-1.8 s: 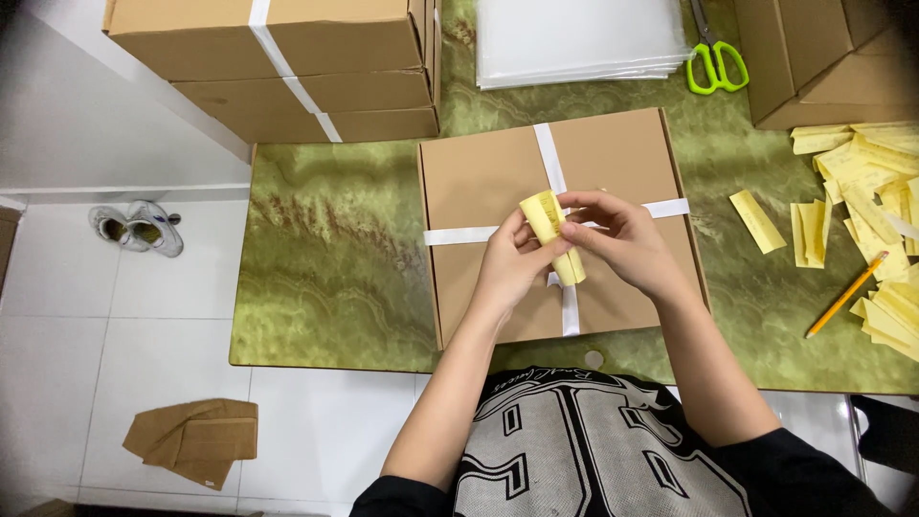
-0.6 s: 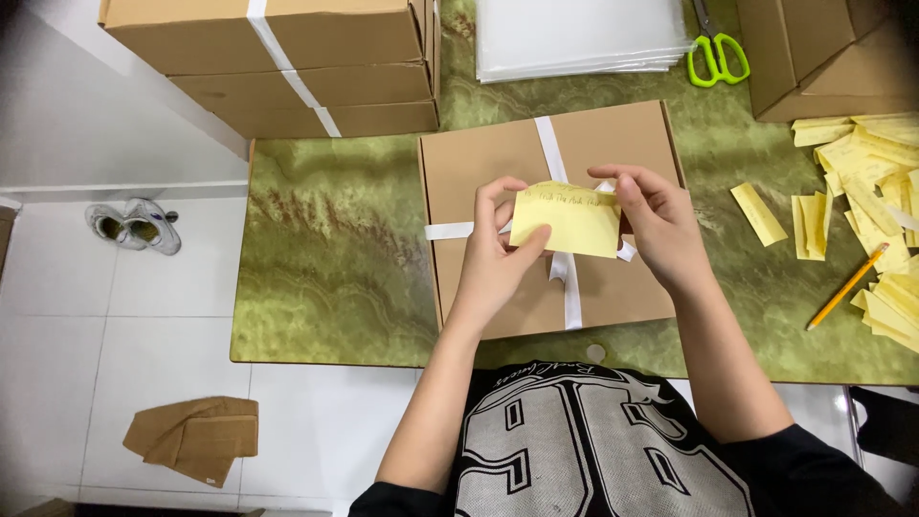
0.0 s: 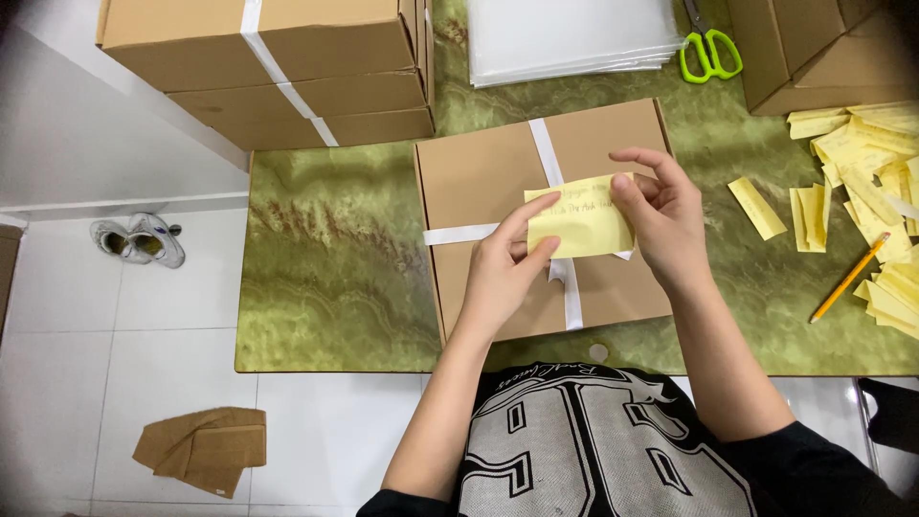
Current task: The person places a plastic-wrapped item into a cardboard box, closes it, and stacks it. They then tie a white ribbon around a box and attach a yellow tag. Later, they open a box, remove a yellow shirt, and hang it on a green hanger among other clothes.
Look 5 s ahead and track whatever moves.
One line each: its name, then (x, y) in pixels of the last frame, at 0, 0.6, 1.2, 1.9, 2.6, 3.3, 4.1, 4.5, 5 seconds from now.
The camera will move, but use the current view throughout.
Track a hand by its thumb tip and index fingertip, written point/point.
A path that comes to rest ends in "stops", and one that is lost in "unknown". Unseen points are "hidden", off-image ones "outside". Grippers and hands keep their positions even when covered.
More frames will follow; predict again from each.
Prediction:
yellow paper note: (580, 217) (561, 224) (563, 229) (564, 233) (566, 250) (573, 266) (697, 275) (818, 294) (914, 309)
left hand: (548, 245)/(550, 198) (542, 236)/(539, 217) (542, 232)/(537, 215) (540, 224)/(535, 214) (537, 238)/(527, 235) (548, 249)/(541, 247) (673, 258)/(660, 260) (776, 272)/(771, 272) (895, 284)/(886, 279)
right hand: (618, 181)/(616, 162) (575, 225)/(577, 199) (570, 225)/(569, 207) (573, 222)/(574, 206) (567, 245)/(559, 229) (557, 251)/(554, 249) (719, 257)/(732, 255) outside/(907, 293) outside

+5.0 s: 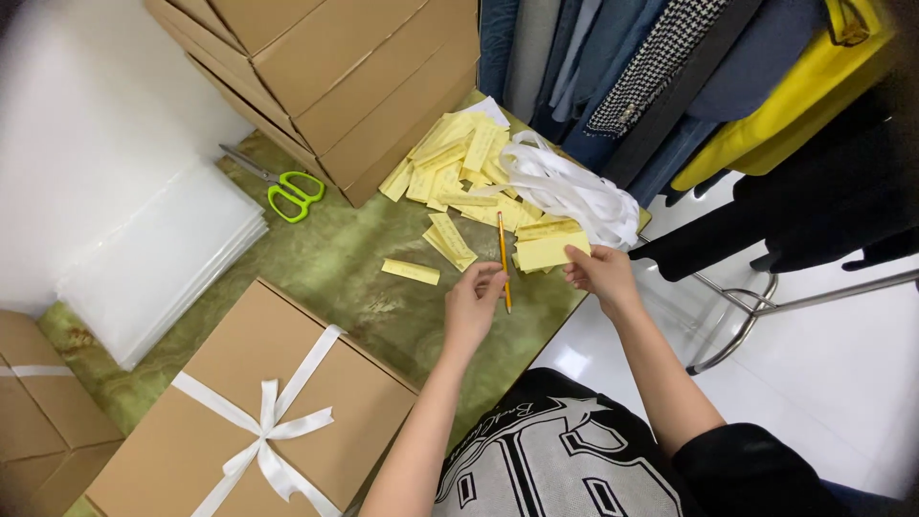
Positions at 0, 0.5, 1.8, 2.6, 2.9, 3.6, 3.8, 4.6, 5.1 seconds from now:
white ribbon: (264, 437) (264, 437) (277, 432) (285, 415) (289, 400) (276, 428) (268, 437) (247, 462) (215, 507)
left hand: (501, 276)/(501, 270) (455, 297)/(460, 289) (288, 450)/(289, 460) outside (262, 505)/(243, 490) (293, 481)/(295, 479) (292, 483)/(307, 478) (203, 501)/(206, 475) outside
right hand: (566, 248)/(570, 255) (547, 266)/(582, 242) (308, 423)/(316, 414) (339, 358)/(345, 361) (392, 294)/(397, 297) (324, 477)/(337, 462) (310, 483)/(307, 478) (292, 511)/(293, 513) (289, 483)/(293, 492)

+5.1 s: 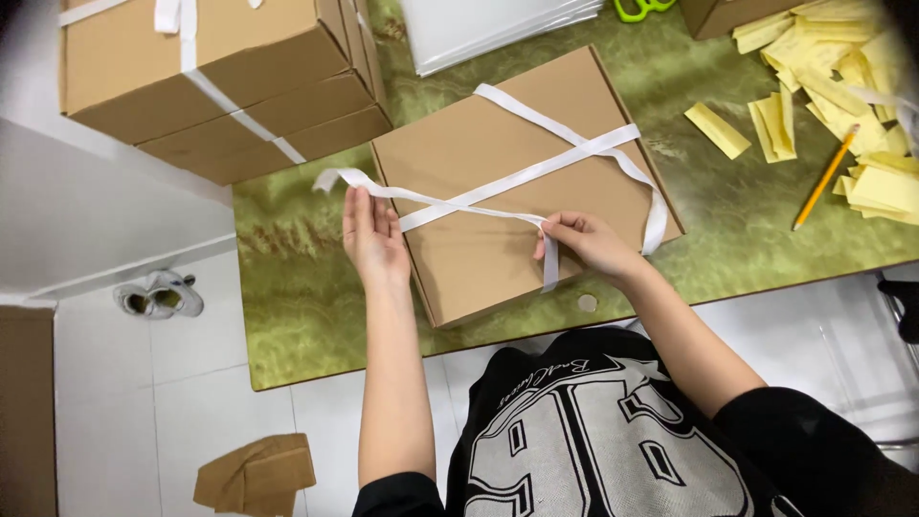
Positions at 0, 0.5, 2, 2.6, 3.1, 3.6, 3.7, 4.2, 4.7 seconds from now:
white ribbon: (474, 201) (600, 150) (568, 148) (499, 181) (480, 190) (506, 178) stops
left hand: (363, 189)/(355, 189) (479, 157)/(477, 149) (557, 127)/(559, 129) (337, 112)/(346, 103) (223, 213)/(223, 204) (418, 236)/(398, 245) (414, 242)/(401, 247) (409, 241)/(397, 246) (448, 227)/(401, 188)
right hand: (536, 223)/(532, 232) (837, 154)/(823, 159) (633, 171)/(638, 171) (638, 161)/(640, 177) (641, 157)/(644, 169) (638, 168)/(643, 164) (646, 167)/(645, 175) (656, 168)/(646, 186) (648, 204)/(640, 200)

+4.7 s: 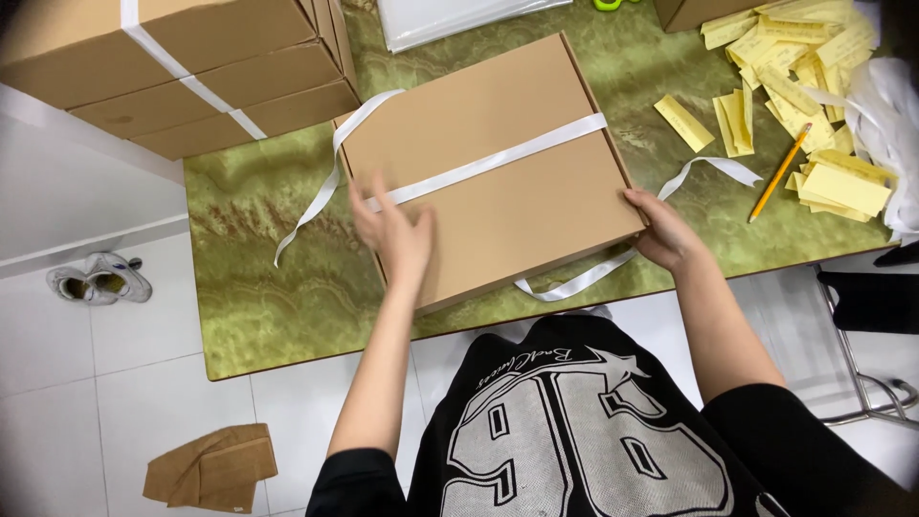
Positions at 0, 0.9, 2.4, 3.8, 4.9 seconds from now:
flat brown cardboard box: (488, 172) (501, 133) (513, 161) (474, 134) (546, 208)
white ribbon: (488, 162) (480, 137) (341, 210) (334, 284) (675, 350)
left hand: (426, 211)/(376, 168) (583, 105)/(579, 82) (241, 264)/(215, 279) (375, 286)/(348, 284) (742, 407)/(720, 414)
right hand: (624, 193)/(616, 189) (624, 148)/(609, 130) (650, 162)/(635, 161) (613, 126)/(598, 137) (624, 271)/(629, 251)

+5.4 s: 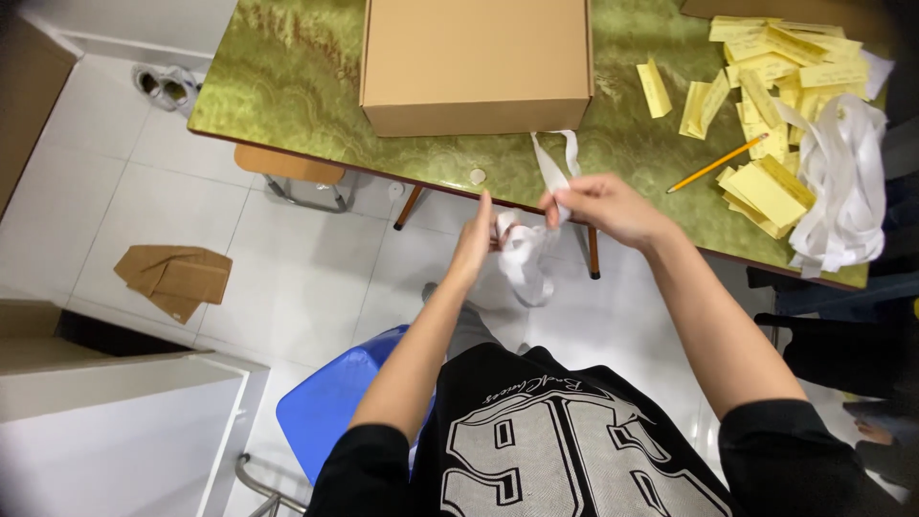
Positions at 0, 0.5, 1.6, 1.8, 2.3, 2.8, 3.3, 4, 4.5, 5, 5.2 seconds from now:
white ribbon: (528, 247) (561, 249) (527, 251) (540, 243) (563, 213) (488, 236) (456, 212) (460, 206) (440, 240) (388, 282) (389, 280)
left hand: (491, 191)/(512, 226) (589, 177)/(561, 206) (521, 152)/(520, 166) (516, 149)/(515, 160) (399, 291)/(394, 292) (501, 132)/(491, 192) (423, 120)/(456, 127) (367, 102)/(366, 114) (335, 125)/(362, 112) (344, 107)/(351, 107) (346, 105)/(346, 122)
right hand: (551, 192)/(542, 212) (610, 221)/(601, 208) (551, 142)/(560, 158) (591, 123)/(594, 136) (801, 104)/(784, 105) (529, 226)/(525, 225) (495, 219)/(470, 238) (568, 196)/(572, 222) (573, 193)/(581, 201) (467, 242)/(467, 222) (478, 227)/(479, 214)

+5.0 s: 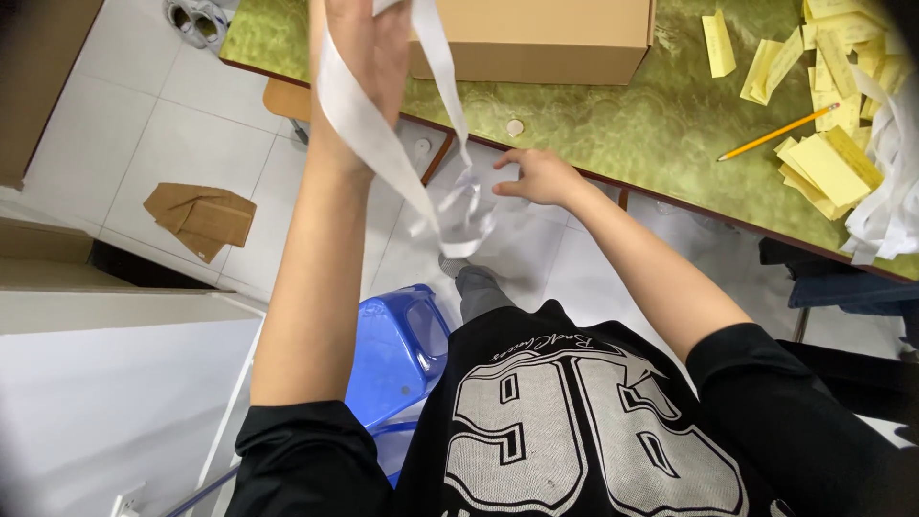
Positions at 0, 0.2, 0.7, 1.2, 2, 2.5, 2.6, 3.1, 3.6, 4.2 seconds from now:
white ribbon: (424, 194) (417, 215) (574, 142) (612, 161) (650, 161) (629, 152) (635, 138) (590, 138) (580, 143) (640, 89)
left hand: outside outside/(389, 21) (586, 89)/(605, 46) (665, 73)/(657, 96) (709, 70)/(725, 75) (615, 37)/(655, 42) (612, 44)/(681, 63) (636, 42)/(676, 28) (504, 42)/(536, 35) (567, 84)/(650, 126)
right hand: (497, 190)/(498, 169) (511, 173)/(513, 161) (597, 67)/(585, 36) (650, 100)/(646, 77) (679, 139)/(649, 123) (664, 75)/(634, 74) (691, 36)/(658, 36) (616, 137)/(561, 162) (644, 199)/(622, 210) outside

